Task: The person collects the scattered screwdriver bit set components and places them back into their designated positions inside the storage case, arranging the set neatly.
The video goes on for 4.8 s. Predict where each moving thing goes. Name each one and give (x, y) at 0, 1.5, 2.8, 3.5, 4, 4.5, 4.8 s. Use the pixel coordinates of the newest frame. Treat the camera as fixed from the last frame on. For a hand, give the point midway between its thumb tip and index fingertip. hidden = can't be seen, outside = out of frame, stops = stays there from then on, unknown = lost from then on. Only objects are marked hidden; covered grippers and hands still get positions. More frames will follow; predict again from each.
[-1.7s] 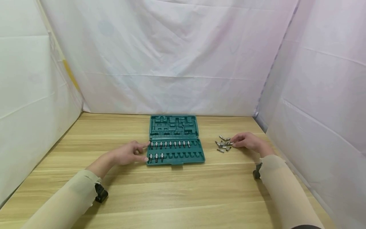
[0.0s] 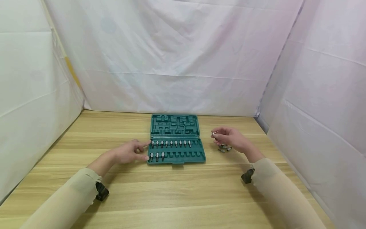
silver screwdriver bit socket: (213, 135) (196, 138) (194, 143) stops
right hand: (215, 134) (196, 139) (194, 143) (194, 143) (198, 139) (216, 134) (226, 136)

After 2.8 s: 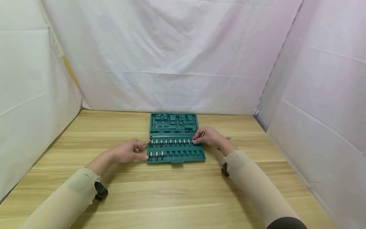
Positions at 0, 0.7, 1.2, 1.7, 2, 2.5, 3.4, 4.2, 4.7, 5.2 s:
silver screwdriver bit socket: (229, 138) (229, 138) (229, 138) (229, 138) (229, 138) (229, 138) (228, 138) (230, 138) (235, 134) (229, 128)
right hand: (194, 142) (193, 142) (198, 138) (216, 133) (225, 135) (234, 136) (231, 138) (233, 139) (237, 136) (231, 126)

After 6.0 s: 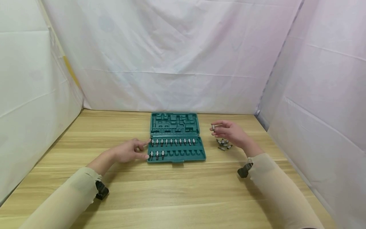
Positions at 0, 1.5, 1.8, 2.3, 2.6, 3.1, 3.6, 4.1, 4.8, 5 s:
silver screwdriver bit socket: (213, 128) (200, 138) (198, 141) stops
right hand: (214, 127) (200, 139) (198, 140) (199, 141) (199, 141) (199, 141) (198, 142) (198, 142) (219, 135) (225, 138)

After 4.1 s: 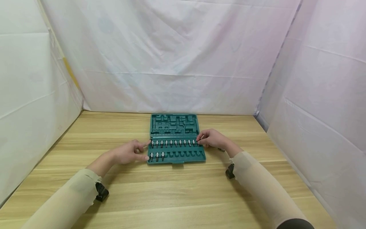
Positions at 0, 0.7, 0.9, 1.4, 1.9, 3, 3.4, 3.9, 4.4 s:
silver screwdriver bit socket: hidden (229, 148) (229, 148) (230, 148) (230, 149) (207, 140) (193, 139) (180, 143) (171, 147)
right hand: (198, 143) (219, 135) (225, 139) (231, 149) (231, 151) (206, 141) (193, 141) (181, 144) (170, 148)

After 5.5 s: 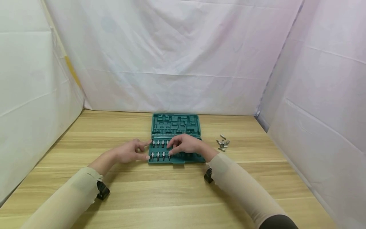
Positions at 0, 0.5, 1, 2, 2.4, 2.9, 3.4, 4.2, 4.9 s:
right hand: (168, 153) (167, 152) (167, 153) (169, 152) (171, 149) (206, 136) (227, 140) (230, 144) (235, 140)

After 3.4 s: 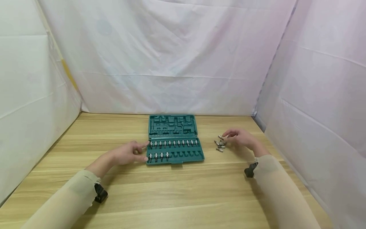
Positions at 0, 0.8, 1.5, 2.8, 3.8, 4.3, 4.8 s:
silver screwdriver bit socket: hidden (225, 143) (230, 138) (197, 137) (173, 151) (173, 154) (173, 155)
right hand: (225, 140) (227, 145) (233, 140) (197, 138) (172, 152) (173, 155) (170, 152)

